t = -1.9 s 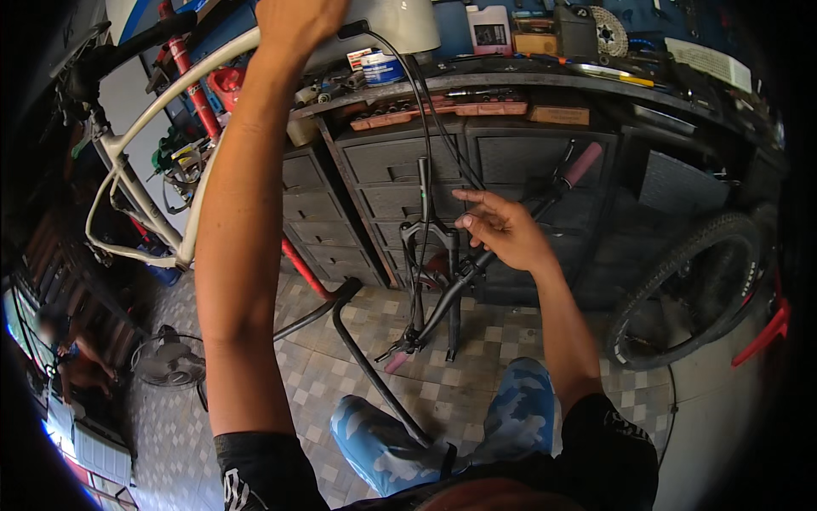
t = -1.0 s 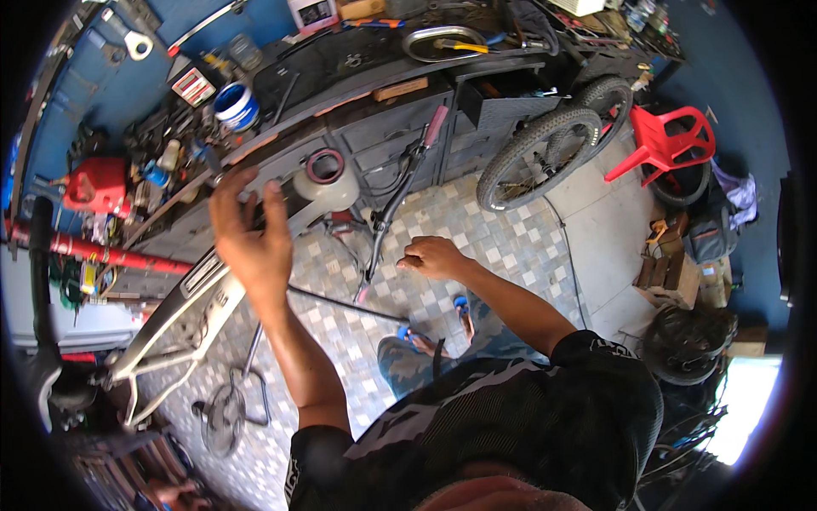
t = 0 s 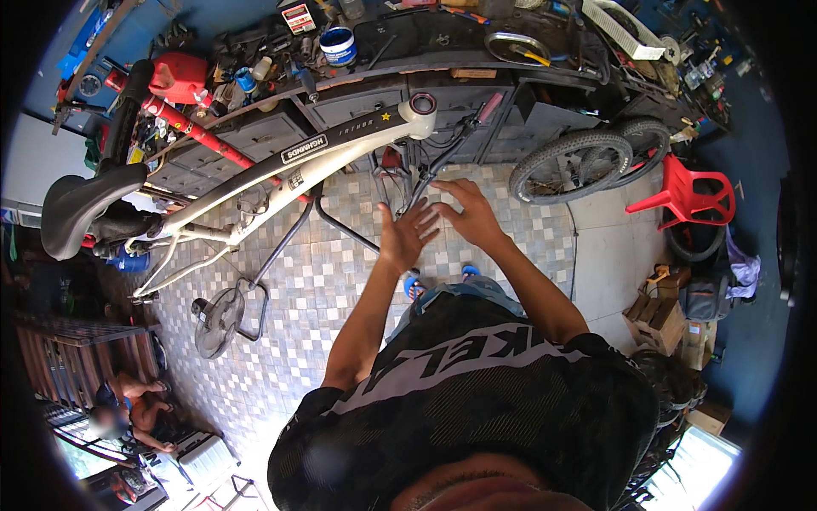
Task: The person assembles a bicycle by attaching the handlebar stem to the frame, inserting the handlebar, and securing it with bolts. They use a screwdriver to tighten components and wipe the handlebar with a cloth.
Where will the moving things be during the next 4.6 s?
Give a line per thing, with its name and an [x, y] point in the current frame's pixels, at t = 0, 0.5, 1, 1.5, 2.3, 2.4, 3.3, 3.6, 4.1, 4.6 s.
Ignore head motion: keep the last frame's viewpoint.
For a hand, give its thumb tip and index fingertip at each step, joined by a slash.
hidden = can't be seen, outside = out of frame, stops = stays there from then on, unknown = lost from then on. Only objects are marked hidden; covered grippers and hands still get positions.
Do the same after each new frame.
black suspension fork with red mudguard: [391, 172] [391, 172] [391, 172] [391, 172] [392, 194] [391, 199] [388, 279] [392, 273] [407, 239] [404, 233]
black handlebar with pink grips: [437, 164] [437, 164] [437, 164] [437, 164] [442, 168] [443, 173] [508, 162] [505, 140] [465, 142] [450, 134]
left hand: [375, 202]/[428, 203] [371, 215]/[425, 232] [366, 190]/[368, 185] [366, 190]/[358, 183] [390, 210]/[380, 198] [391, 217]/[381, 207] [393, 278]/[389, 279] [395, 273]/[390, 273] [410, 245]/[405, 246] [412, 224]/[407, 229]
right hand: [434, 212]/[437, 187] [476, 185]/[489, 154] [500, 191]/[496, 179] [495, 222]/[489, 213] [423, 193]/[424, 189] [427, 194]/[427, 193] [486, 167]/[485, 160] [488, 139]/[486, 140] [479, 151]/[475, 153] [481, 157]/[479, 159]

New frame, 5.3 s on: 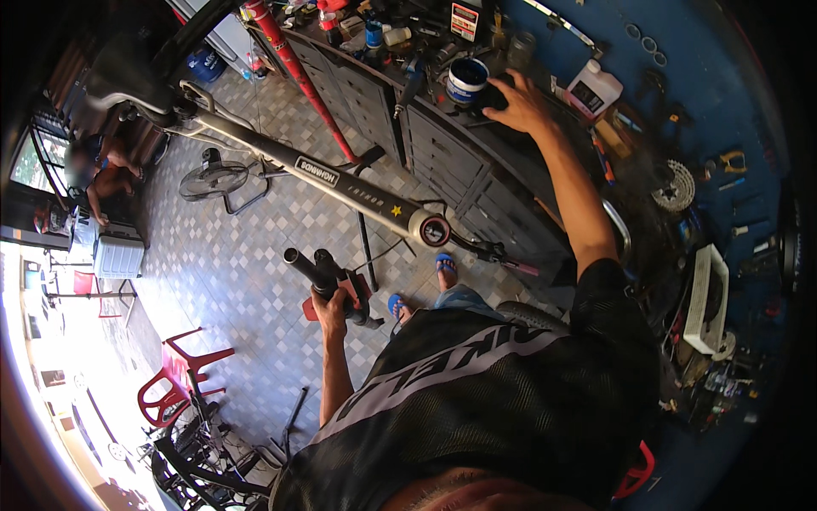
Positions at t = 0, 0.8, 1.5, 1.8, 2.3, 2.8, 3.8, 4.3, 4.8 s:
black suspension fork with red mudguard: [334, 286] [352, 289] [342, 304] [339, 315] [340, 313] [343, 313] [349, 344] stops
left hand: [343, 287]/[332, 280] [364, 298]/[351, 290] [368, 302]/[346, 298] [365, 306]/[343, 302] [363, 303]/[343, 302] [368, 307]/[344, 302] [366, 356]/[349, 330] [370, 366]/[354, 343] [368, 363]/[350, 339]
right hand: [487, 112]/[492, 78] [464, 105]/[468, 77] [404, 329]/[363, 308] [370, 315]/[334, 302] [388, 323]/[350, 312] [366, 316]/[344, 310] [353, 320]/[338, 333] [349, 323]/[338, 344] [372, 315]/[349, 327]

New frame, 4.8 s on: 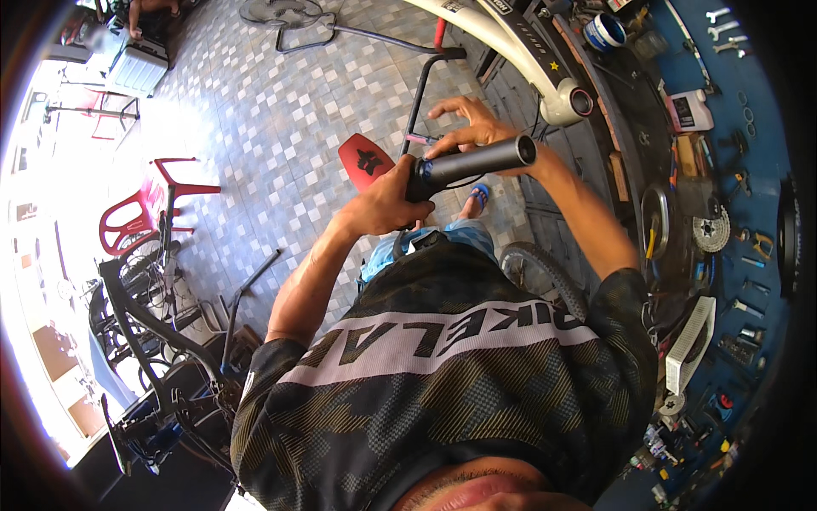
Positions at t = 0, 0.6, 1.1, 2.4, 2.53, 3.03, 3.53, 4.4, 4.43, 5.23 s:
black suspension fork with red mudguard: [416, 179] [421, 156] [423, 151] [424, 150] [427, 147] [422, 148] [419, 150] [408, 163] [409, 163] [406, 157]
left hand: [431, 208]/[416, 177] [438, 173]/[421, 146] [440, 166]/[432, 140] [437, 159]/[434, 140] [445, 160]/[439, 142] [438, 167]/[426, 145] [433, 162]/[427, 140] [426, 176]/[419, 156] [425, 176]/[420, 157] [421, 169]/[411, 152]
right hand: [461, 157]/[434, 156] [462, 184]/[446, 144] [452, 202]/[446, 130] [472, 177]/[454, 138] [469, 155]/[444, 115] [514, 141]/[460, 134] [478, 204]/[466, 136] [550, 132]/[579, 102] [550, 132]/[578, 102] [602, 127]/[583, 99]

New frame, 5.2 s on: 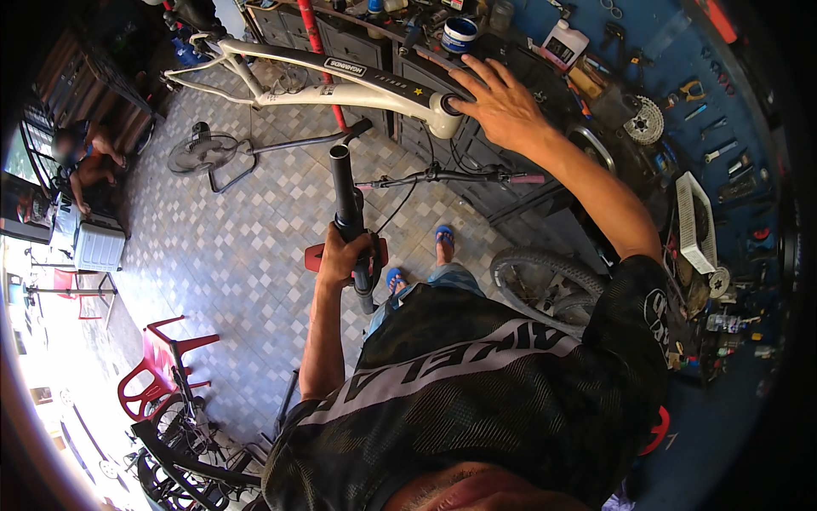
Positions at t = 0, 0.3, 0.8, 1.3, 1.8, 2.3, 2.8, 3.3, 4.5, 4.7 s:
black suspension fork with red mudguard: [351, 233] [353, 234] [356, 233] [355, 236] [357, 235] [358, 234] [363, 223] [373, 244] [370, 217] [376, 215]
black handlebar with pink grips: [447, 175] [447, 175] [447, 175] [447, 175] [447, 175] [447, 175] [447, 175] [442, 189] [461, 160] [496, 164]
left hand: [368, 236]/[354, 227] [369, 238]/[364, 227] [370, 238]/[368, 226] [371, 238]/[358, 229] [374, 236]/[360, 227] [373, 236]/[360, 225] [316, 205]/[364, 203] [347, 239]/[364, 235] [364, 198]/[376, 209] [372, 193]/[386, 203]
right hand: [482, 112]/[455, 102] [486, 124]/[459, 108] [480, 118]/[459, 106] [457, 104]/[454, 99] [487, 105]/[461, 90] [485, 115]/[462, 98] [487, 131]/[479, 111] [439, 162]/[452, 166] [478, 195]/[491, 184] [492, 206]/[506, 196]

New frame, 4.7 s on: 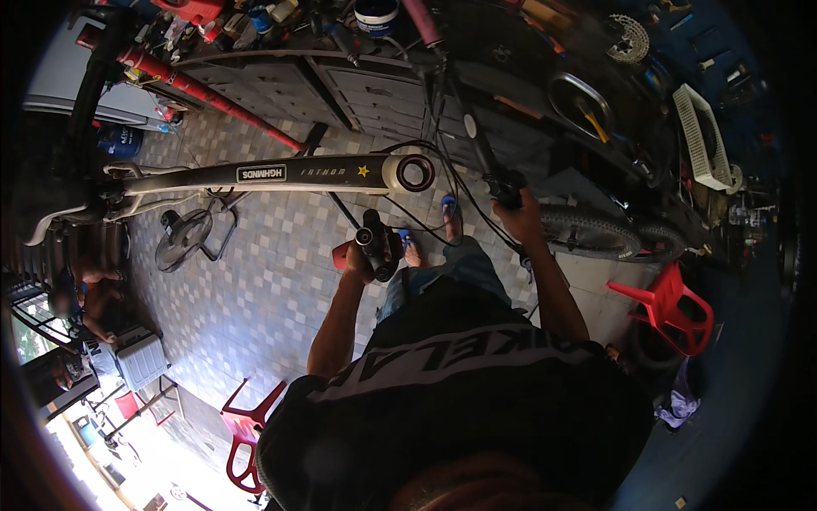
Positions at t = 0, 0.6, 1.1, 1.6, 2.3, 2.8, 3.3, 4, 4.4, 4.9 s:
black suspension fork with red mudguard: [375, 248] [407, 214] [410, 212] [404, 208] [413, 186] [415, 180] [418, 183] [417, 180] [419, 176] [424, 202]
black handlebar with pink grips: [477, 138] [534, 126] [536, 118] [533, 111] [521, 120] [511, 121] [518, 123] [529, 75] stops
thin headset compression ring: hidden hidden hidden hidden hidden hidden hidden hidden [413, 22] [424, 165]
left hand: [362, 227]/[380, 231] [392, 178]/[412, 187] [406, 173]/[417, 184] [395, 169]/[413, 180] [400, 162]/[419, 172] [399, 156]/[417, 168] [396, 165]/[417, 173] [395, 177]/[413, 174] [394, 170]/[419, 172] [407, 148]/[430, 156]
right hand: [491, 202]/[503, 183] [513, 186]/[527, 171] [515, 180]/[526, 162] [513, 175]/[523, 158] [510, 165]/[517, 163] [502, 174]/[509, 173] [507, 172]/[509, 173] [418, 20]/[414, 10] [408, 23]/[407, 11] [446, 169]/[444, 144]

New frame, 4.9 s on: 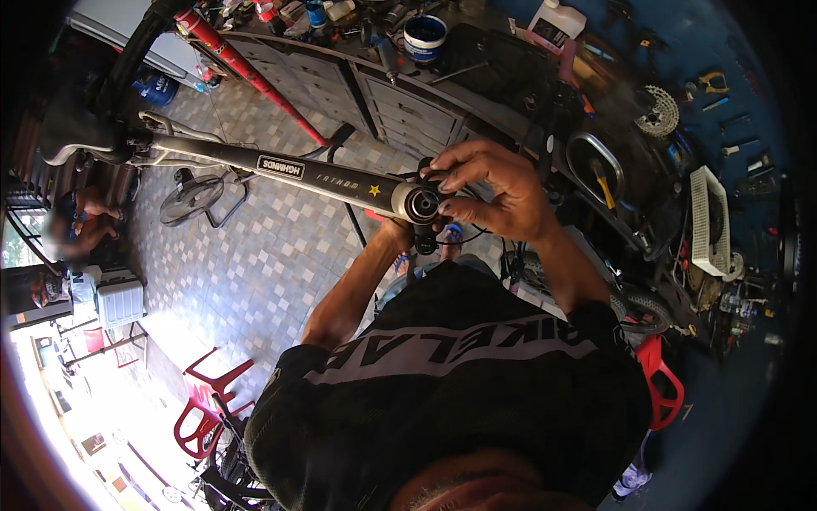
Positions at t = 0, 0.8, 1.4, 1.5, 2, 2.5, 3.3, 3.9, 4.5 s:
black suspension fork with red mudguard: [424, 230] [425, 231] [427, 214] [426, 212] [426, 210] [426, 213] [424, 231] [421, 233] [418, 235]
black round headset top cover: hidden hidden [444, 70] [437, 71] [471, 59] [491, 128] [428, 205] stops
left hand: [420, 176]/[440, 188] [409, 175]/[440, 195] [420, 195]/[431, 203] [423, 199]/[434, 205] [415, 190]/[429, 197] [426, 190]/[442, 199] [414, 172]/[442, 193] [418, 180]/[438, 183] [418, 179]/[440, 180]
right hand: [445, 211]/[448, 187] [434, 227]/[418, 175] [441, 71]/[444, 66] [437, 72]/[439, 69] [487, 60]/[469, 56] [509, 123]/[497, 133] [427, 231]/[424, 185] [416, 242]/[420, 188] [416, 233]/[422, 189]

